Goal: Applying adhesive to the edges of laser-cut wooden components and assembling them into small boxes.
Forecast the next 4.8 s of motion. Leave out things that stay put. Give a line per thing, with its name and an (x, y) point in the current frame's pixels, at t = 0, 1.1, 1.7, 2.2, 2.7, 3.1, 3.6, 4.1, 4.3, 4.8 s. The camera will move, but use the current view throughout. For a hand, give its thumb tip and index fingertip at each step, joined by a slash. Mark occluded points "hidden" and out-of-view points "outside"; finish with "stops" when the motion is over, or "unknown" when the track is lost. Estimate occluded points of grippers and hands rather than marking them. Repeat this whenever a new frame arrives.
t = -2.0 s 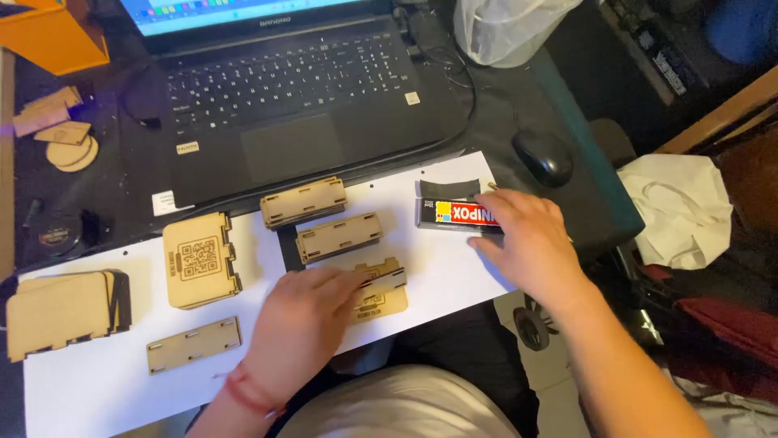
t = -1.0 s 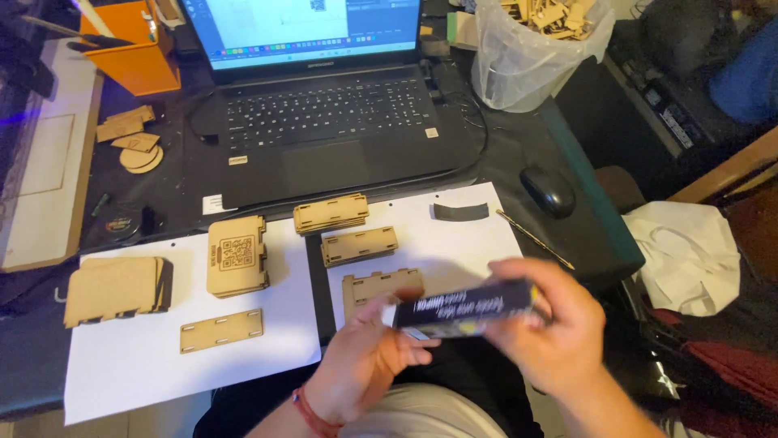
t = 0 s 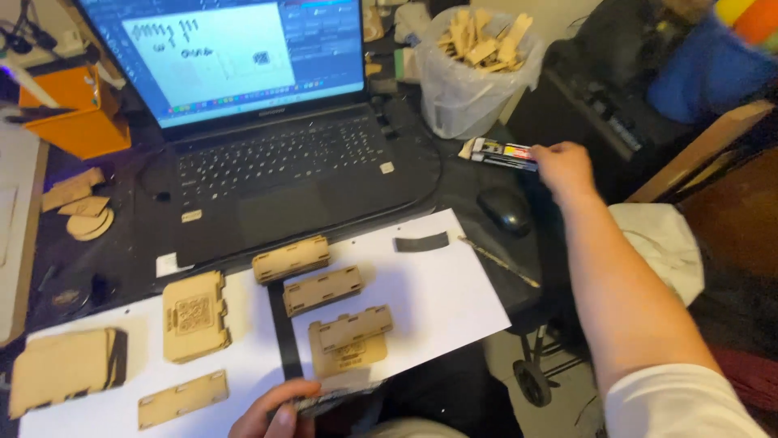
Unipox glue tube: hidden (452, 333) (447, 392) (426, 333) (417, 349) (420, 346) (426, 337) (425, 328) (428, 341) (439, 410)
small black glue cap: hidden hidden hidden hidden hidden hidden (369, 343) (363, 340) (368, 356) (382, 436)
right hand: (538, 144)/(546, 149) (435, 317)/(417, 333) (402, 397)/(388, 381) (415, 320)/(397, 331) (399, 340)/(392, 346) (396, 347)/(384, 337) (405, 338)/(398, 324) (402, 341)/(390, 315) (404, 349)/(392, 323) (423, 412)/(409, 391)

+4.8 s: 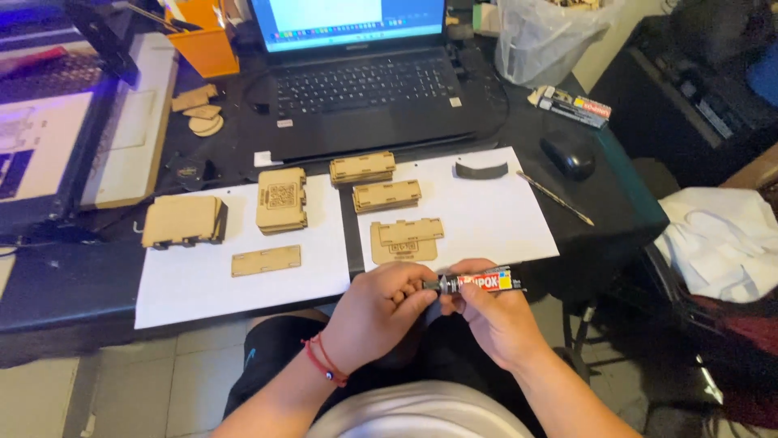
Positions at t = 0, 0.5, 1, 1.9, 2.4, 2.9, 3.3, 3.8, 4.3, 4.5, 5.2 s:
Unipox glue tube: (480, 282) (478, 166) (492, 235) (495, 199) (504, 204) (529, 188) (531, 196) (493, 198) (490, 194) (490, 198) (469, 193)
small black glue cap: (429, 285) (414, 162) (436, 232) (437, 192) (443, 195) (461, 189) stops
slotted wooden strip: (411, 231) (411, 231) (411, 231) (411, 231) (411, 231) (411, 231) (411, 231) (411, 220) (413, 227) (413, 227) (408, 215)
wooden panel with QR code: (404, 246) (404, 246) (404, 246) (404, 246) (404, 246) (404, 246) (404, 246) (404, 246) (399, 230) (397, 234) (385, 240)
left hand: (430, 294)/(435, 283) (419, 175)/(425, 176) (435, 247)/(445, 241) (433, 202)/(436, 197) (437, 196)/(437, 218) (445, 207)/(441, 206) (414, 183)/(408, 180) (386, 242)/(378, 222) (394, 265)/(391, 236) (389, 267)/(392, 231) (374, 269)/(372, 225)
right hand: (465, 285)/(454, 271) (455, 188)/(440, 178) (472, 240)/(455, 231) (470, 205)/(458, 199) (482, 210)/(483, 193) (527, 178)/(508, 178) (530, 190)/(513, 188) (484, 195)/(472, 194) (479, 193)/(469, 191) (471, 199)/(466, 194) (449, 199)/(445, 192)

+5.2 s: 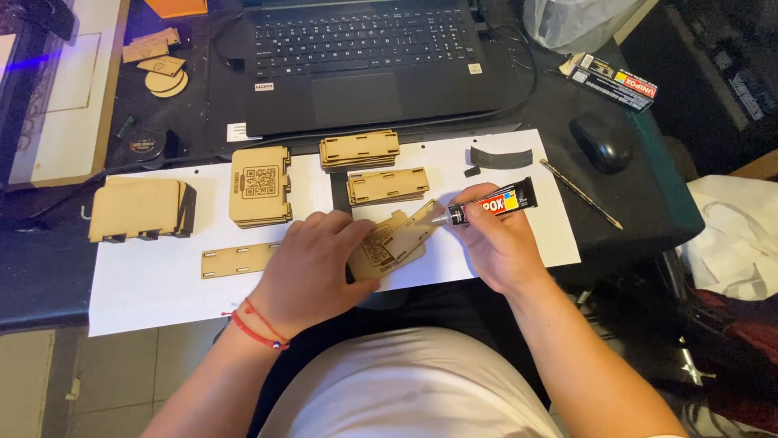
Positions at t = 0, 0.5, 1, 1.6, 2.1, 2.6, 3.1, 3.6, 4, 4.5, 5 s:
Unipox glue tube: (492, 203) (510, 202) (507, 206) (508, 207) (509, 207) (513, 202) (489, 218) (483, 223) stops
wooden panel with QR code: (384, 248) (326, 257) (328, 254) (327, 268) (317, 243) stops
left hand: (370, 284)/(369, 229) (326, 296)/(317, 240) (313, 289)/(320, 240) (299, 281)/(328, 266) (302, 286)/(316, 285) (396, 265)/(395, 248) (409, 257)/(408, 243) (401, 256)/(404, 241) (402, 255)/(403, 245) (400, 255)/(399, 248) (405, 254)/(397, 250)
right hand: (466, 208)/(462, 198) (486, 203)/(480, 195) (484, 208)/(476, 201) (484, 209)/(479, 202) (486, 210)/(478, 204) (492, 199)/(485, 193) (462, 225)/(470, 216) (454, 227)/(463, 218) stops

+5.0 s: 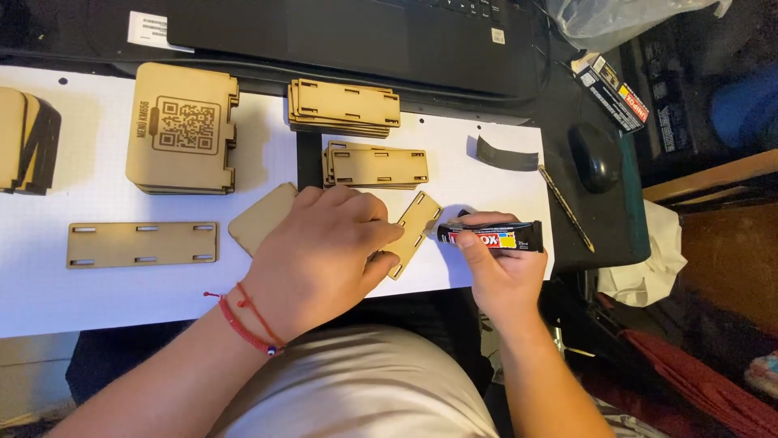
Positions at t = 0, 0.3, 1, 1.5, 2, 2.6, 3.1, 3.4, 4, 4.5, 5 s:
Unipox glue tube: (491, 236) (492, 238) (491, 249) (487, 249) (496, 237) (521, 235) (538, 231) (531, 224) (602, 222) (511, 274) (520, 275)
slotted wooden strip: (411, 234) (411, 234) (411, 234) (410, 233) (411, 234) (413, 234) (419, 236) (420, 235) (417, 241) (427, 249) (456, 253)
left hand: (391, 259)/(382, 252) (392, 259)/(387, 247) (391, 259)/(387, 249) (390, 259)/(386, 247) (392, 259)/(385, 249) (396, 291)/(381, 258) (397, 291)/(395, 244) (402, 288)/(395, 242) (394, 292)/(394, 247) (404, 292)/(396, 266) (415, 296)/(423, 277)
right hand: (459, 234)/(463, 225) (463, 233)/(466, 226) (458, 243)/(466, 228) (455, 246)/(463, 230) (462, 232)/(474, 217) (497, 231)/(502, 219) (538, 235)/(536, 215) (555, 233)/(535, 214) (593, 242)/(619, 231) (500, 283)/(505, 255) (499, 290)/(513, 252)

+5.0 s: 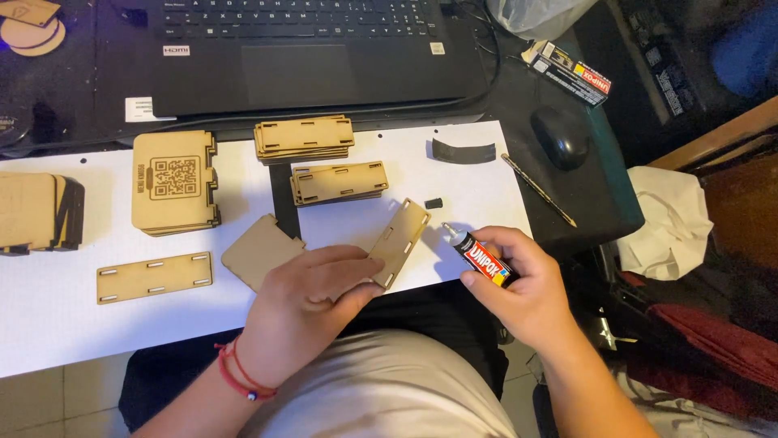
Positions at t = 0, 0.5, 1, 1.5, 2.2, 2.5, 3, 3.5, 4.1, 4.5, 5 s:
Unipox glue tube: (484, 259) (489, 261) (481, 264) (461, 279) (456, 292) (454, 298) (456, 286) (455, 290) (474, 293) (481, 292) (461, 290)
slotted wooden strip: (397, 245) (412, 260) (409, 259) (409, 258) (406, 249) (406, 249) (405, 249) (401, 249) (401, 249) stops
left hand: (376, 289)/(378, 271) (379, 314)/(387, 299) (374, 313)/(386, 301) (370, 310)/(383, 299) (378, 305)/(382, 294) (379, 305)/(383, 293) (377, 305)/(381, 292) (373, 306)/(379, 293) (371, 305)/(377, 292) (372, 304)/(378, 293) (372, 307)/(379, 298)
right hand: (467, 275)/(475, 238) (482, 275)/(474, 241) (482, 275)/(471, 243) (476, 285)/(451, 267) (470, 300)/(450, 275) (467, 305)/(447, 278) (466, 299)/(449, 271) (463, 301)/(447, 273) (467, 323)/(460, 270) (468, 311)/(471, 278) (452, 309)/(442, 270)

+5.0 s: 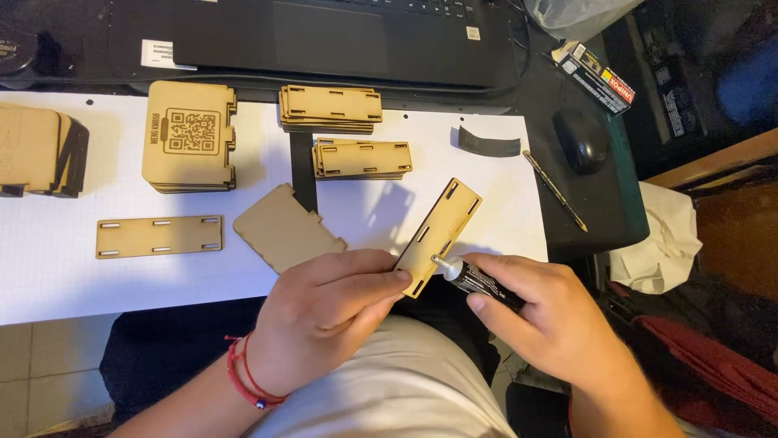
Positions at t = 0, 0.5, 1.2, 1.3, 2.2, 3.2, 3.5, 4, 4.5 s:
Unipox glue tube: (481, 282) (478, 296) (453, 312) (455, 312) (475, 295) (511, 247) (509, 253) stops
right hand: (472, 300)/(463, 260) (486, 317)/(458, 306) (455, 331)/(437, 293) (458, 331)/(440, 292) (471, 312)/(460, 267) (509, 266)/(504, 224) (502, 268)/(497, 227) stops

